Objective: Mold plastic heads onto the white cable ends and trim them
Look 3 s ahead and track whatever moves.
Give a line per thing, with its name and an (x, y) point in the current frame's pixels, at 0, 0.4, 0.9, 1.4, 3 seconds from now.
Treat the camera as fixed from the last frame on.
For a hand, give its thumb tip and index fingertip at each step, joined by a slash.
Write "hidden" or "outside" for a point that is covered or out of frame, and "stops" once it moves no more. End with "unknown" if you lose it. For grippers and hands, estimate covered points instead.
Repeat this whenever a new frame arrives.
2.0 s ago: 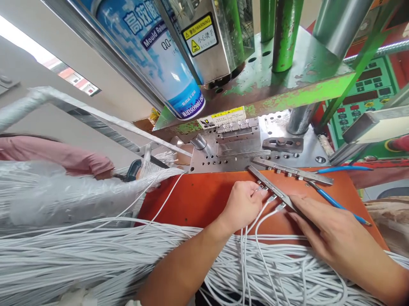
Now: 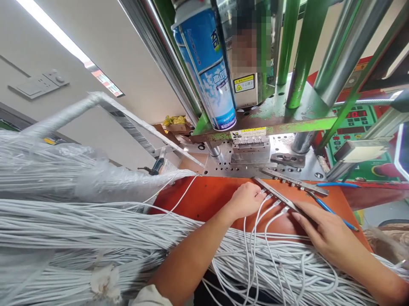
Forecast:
metal connector jig bar: (278, 196) (270, 166) hidden hidden hidden
bunch of four white cables: (259, 218) (266, 192) (256, 169) (255, 171) (253, 183)
left hand: (266, 194)/(257, 202) (300, 257)/(274, 223) (264, 165)/(260, 171) (249, 150)/(250, 145) (249, 160)/(252, 153)
right hand: (294, 216)/(288, 207) (291, 172)/(285, 171) unknown

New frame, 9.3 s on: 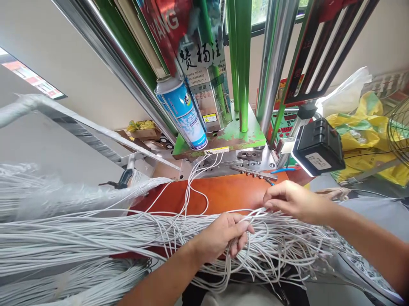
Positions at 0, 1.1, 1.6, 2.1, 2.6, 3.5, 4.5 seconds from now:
metal connector jig bar: (254, 173) (250, 173) (245, 180) (244, 182) (247, 180) (241, 180) (244, 179)
bunch of four white cables: (246, 223) (227, 189) (232, 193) (232, 193) (232, 192) (231, 197) (231, 195)
left hand: (254, 224)/(256, 235) (243, 181)/(240, 188) (248, 187)/(242, 196) (248, 190)/(242, 197) (235, 175)/(234, 184) (240, 185)/(241, 191) (240, 184)/(235, 189)
right hand: (259, 207)/(266, 216) (263, 181)/(262, 180) (253, 190)/(251, 190) (251, 193)/(248, 194) (256, 190)/(253, 184) (250, 194)/(245, 187) (253, 189)/(251, 187)

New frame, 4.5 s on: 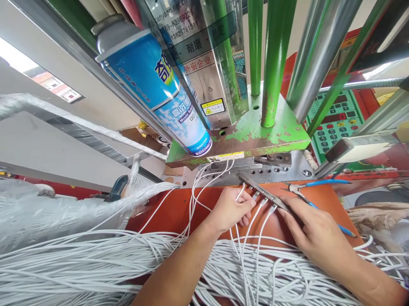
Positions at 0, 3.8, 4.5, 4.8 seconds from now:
metal connector jig bar: hidden hidden (248, 166) (270, 179)
bunch of four white cables: (201, 178) (222, 161) (232, 234) (202, 266)
left hand: (261, 201)/(254, 207) (229, 146)/(230, 161) outside/(239, 302) unknown

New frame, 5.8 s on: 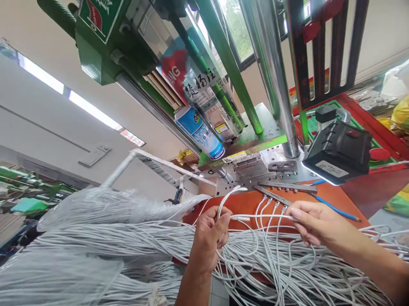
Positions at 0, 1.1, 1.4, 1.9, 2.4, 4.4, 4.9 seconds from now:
bunch of four white cables: (228, 209) (189, 185) (200, 207) stops
left hand: (227, 212)/(228, 217) (182, 180)/(177, 180) (252, 202)/(256, 198) (244, 155)/(243, 153) (242, 151)/(244, 155) (263, 196)/(262, 201) (263, 200)/(263, 204)
right hand: (290, 209)/(292, 223) (301, 204)/(297, 200) (292, 208)/(291, 208) (288, 207)/(290, 204) (289, 206)/(290, 205) (314, 220)/(313, 215) (289, 209)/(290, 208)

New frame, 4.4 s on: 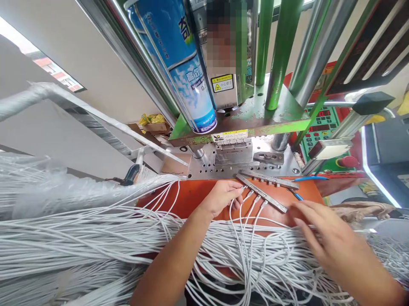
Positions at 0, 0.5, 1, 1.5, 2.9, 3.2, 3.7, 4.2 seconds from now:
bunch of four white cables: (247, 211) (248, 212) (247, 213) (249, 216) (251, 175) (253, 176) (250, 181) (253, 181)
left hand: (248, 189)/(244, 193) (244, 192)/(244, 196) (243, 192)/(244, 196) (250, 195)/(247, 195) (233, 151)/(232, 147) (238, 152)/(233, 146) (227, 157)/(224, 149) (223, 153)/(222, 151)
right hand: (299, 222)/(294, 213) (271, 205)/(270, 203) (272, 206)/(270, 205) (271, 203)/(268, 204) (241, 141)/(241, 137) (246, 151)/(246, 152) (243, 151)/(235, 149) (234, 150)/(231, 149)

